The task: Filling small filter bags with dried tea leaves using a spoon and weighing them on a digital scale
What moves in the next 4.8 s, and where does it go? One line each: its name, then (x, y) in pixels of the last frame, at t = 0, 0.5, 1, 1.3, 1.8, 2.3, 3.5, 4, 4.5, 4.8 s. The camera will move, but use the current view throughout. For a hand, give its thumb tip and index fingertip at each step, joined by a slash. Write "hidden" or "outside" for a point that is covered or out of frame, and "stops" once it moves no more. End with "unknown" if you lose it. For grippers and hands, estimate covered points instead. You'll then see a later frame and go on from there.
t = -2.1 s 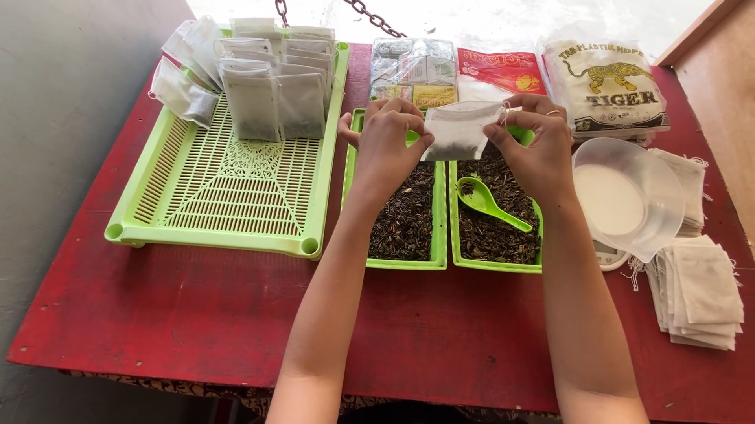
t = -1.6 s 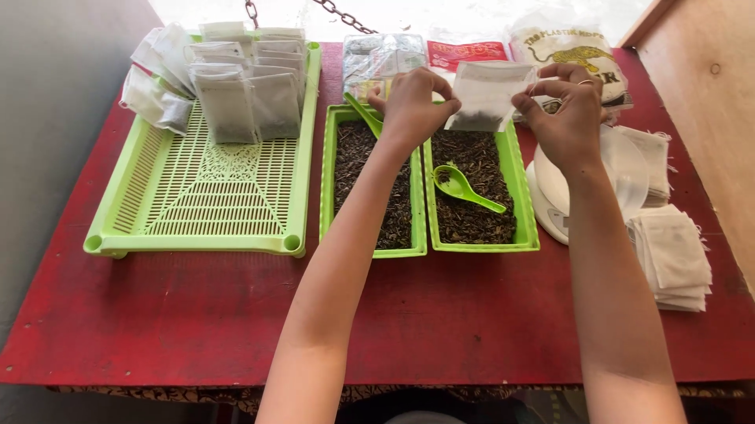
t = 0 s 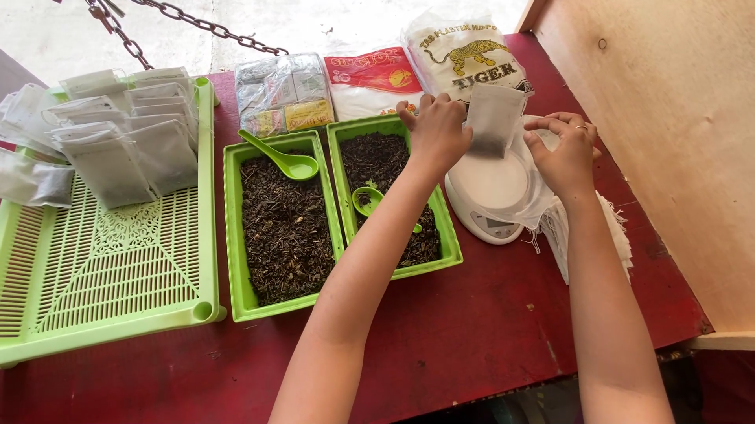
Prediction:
filled white filter bag: (493, 120) (493, 121) (493, 121) (494, 121) (503, 120) (452, 103) outside (4, 124) (23, 125) (23, 125)
left hand: (465, 131)/(460, 121) (460, 129)/(456, 125) (480, 119)/(473, 108) (478, 120)/(468, 111) (478, 119)/(475, 117) (427, 105)/(423, 105) outside outside/(0, 155) (8, 142)/outside outside
right hand: (526, 137)/(526, 130) (537, 144)/(536, 138) (530, 125)/(529, 116) (521, 123)/(523, 114) (526, 121)/(530, 119) (487, 99)/(490, 93) (10, 118)/(2, 118) (10, 98)/(9, 98) (51, 99)/(36, 86) (58, 123)/(51, 124)

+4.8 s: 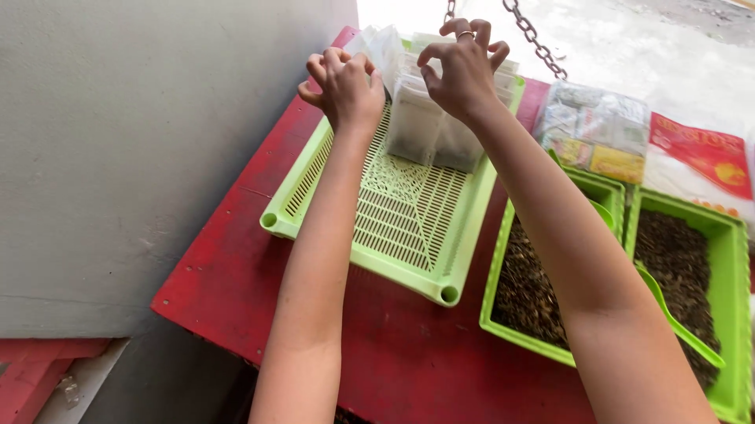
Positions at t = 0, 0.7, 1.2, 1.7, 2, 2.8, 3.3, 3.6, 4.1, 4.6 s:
white drawstring filter bag: hidden outside outside outside outside outside outside (750, 221) (719, 262) (754, 289)
left hand: (374, 75)/(371, 77) (574, 118)/(568, 122) outside outside outside outside outside (660, 174)/(646, 173) (670, 200)/(660, 189) (663, 232)/(666, 229)
right hand: (425, 70)/(419, 68) (599, 145)/(594, 140) outside outside outside outside outside (702, 195)/(691, 186) (697, 221)/(696, 206) (722, 257)/outside

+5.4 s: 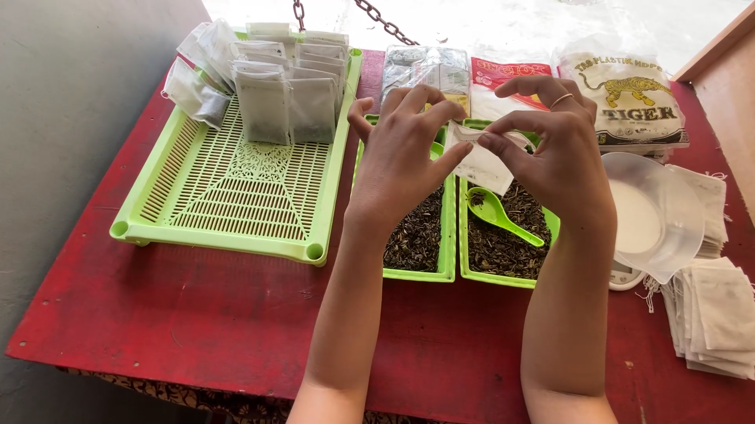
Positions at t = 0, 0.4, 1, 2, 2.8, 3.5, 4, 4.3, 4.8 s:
white drawstring filter bag: (481, 161) (484, 165) (470, 153) (471, 167) (473, 146) (474, 145) (453, 145) (458, 148) (463, 147)
green plastic spoon: (495, 213) (495, 213) (495, 213) (495, 213) (495, 213) (495, 213) (495, 213) (496, 211) (494, 176)
left hand: (473, 146)/(464, 119) (475, 150)/(455, 143) (464, 136)/(455, 132) (493, 150)/(465, 146) (502, 196)/(482, 109) (493, 231)/(474, 99) (426, 167)/(427, 162) (429, 170)/(433, 160) (429, 169)/(440, 157)
right hand: (478, 140)/(488, 140) (470, 142)/(489, 144) (495, 144)/(483, 121) (493, 137)/(499, 130) (505, 133)/(512, 125) (510, 126)/(518, 118) (512, 206)/(523, 198) (523, 245)/(545, 246) (515, 150)/(532, 138)

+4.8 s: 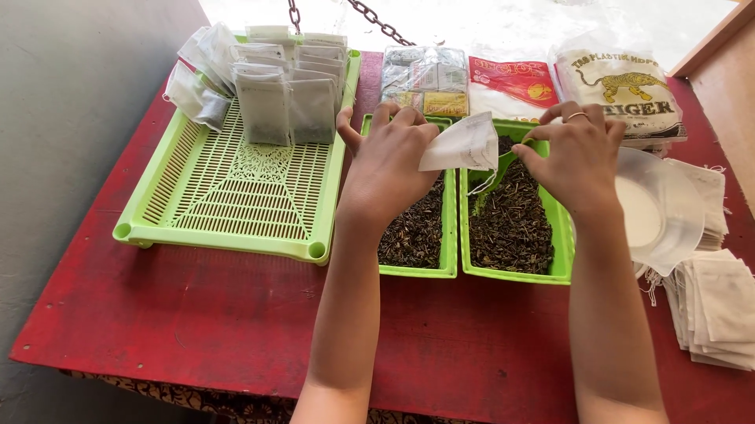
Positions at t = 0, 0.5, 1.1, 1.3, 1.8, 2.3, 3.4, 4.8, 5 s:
white drawstring filter bag: (461, 145) (463, 148) (466, 154) (464, 153) (464, 153) (452, 165) (474, 144) (462, 132) (481, 137)
green plastic spoon: (493, 174) (500, 155) (503, 164) (495, 201) (521, 193) (540, 158) (537, 122) (505, 217) (505, 217)
left hand: (428, 167)/(438, 155) (425, 169)/(433, 159) (430, 170)/(436, 163) (426, 172)/(435, 162) (432, 172)/(432, 170) (409, 183)/(417, 177) (479, 175)/(456, 176) (456, 163)/(445, 153) (476, 168)/(461, 158)
right hand: (513, 148)/(530, 136) (515, 145)/(524, 133) (505, 155)/(511, 149) (506, 187)/(506, 184) (541, 159)/(541, 163) (594, 120)/(602, 122) (595, 128)/(589, 126) (523, 182)/(520, 164) (485, 160)/(485, 141)

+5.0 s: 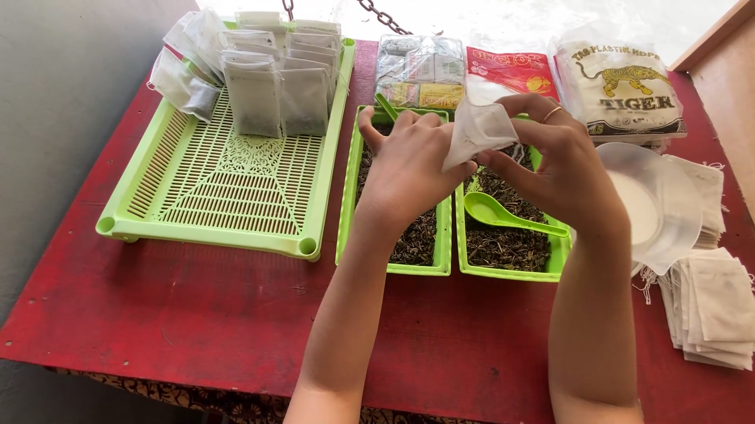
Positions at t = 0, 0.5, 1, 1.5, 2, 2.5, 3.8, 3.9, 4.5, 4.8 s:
white drawstring filter bag: (478, 131) (493, 120) (490, 89) (509, 70) (499, 78) (525, 115) (495, 146) (503, 138) (505, 155) (506, 153)
left hand: (472, 163)/(458, 153) (483, 182)/(467, 156) (482, 149)/(457, 138) (489, 143)/(464, 131) (494, 157)/(472, 135) (498, 150)/(485, 146) (485, 118)/(488, 129) (486, 119)/(495, 118) (513, 155)/(497, 114) (517, 150)/(481, 128)
right hand: (482, 154)/(482, 135) (527, 115)/(532, 113) (503, 145)/(510, 129) (504, 143)/(512, 122) (506, 141)/(516, 119) (499, 151)/(505, 124) (519, 130)/(528, 125) (517, 135)/(535, 133) (508, 145)/(534, 142) (496, 147)/(532, 148)

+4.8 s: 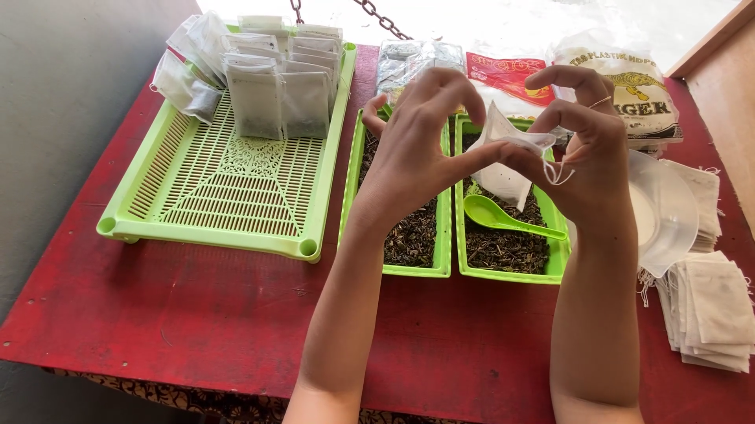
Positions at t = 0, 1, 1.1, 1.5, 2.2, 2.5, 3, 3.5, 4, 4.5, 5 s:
white drawstring filter bag: (505, 155) (471, 145) (475, 143) (472, 153) (474, 160) (493, 152) (489, 151) (474, 148) (458, 147) (464, 153) (467, 159)
green plastic spoon: (501, 217) (501, 217) (501, 217) (501, 217) (501, 217) (501, 217) (501, 217) (501, 217) (498, 216) (504, 194) (500, 169)
left hand: (515, 152)/(480, 131) (466, 126)/(465, 128) (466, 125)/(465, 127) (462, 126)/(462, 126) (491, 145)/(481, 122) (510, 204)/(503, 130) (474, 191)/(501, 108) (451, 162)/(453, 148) (420, 166)/(425, 157) (425, 169)/(433, 156) (426, 170)/(438, 160)
right hand: (495, 149)/(530, 150) (493, 152)/(499, 118) (485, 189)/(490, 109) (500, 134)/(508, 132) (491, 143)/(497, 136) (521, 137)/(535, 127) (527, 150)/(536, 146) (514, 167)/(521, 124) (536, 236)/(544, 236) (526, 175)/(534, 171) (512, 161)/(517, 151)

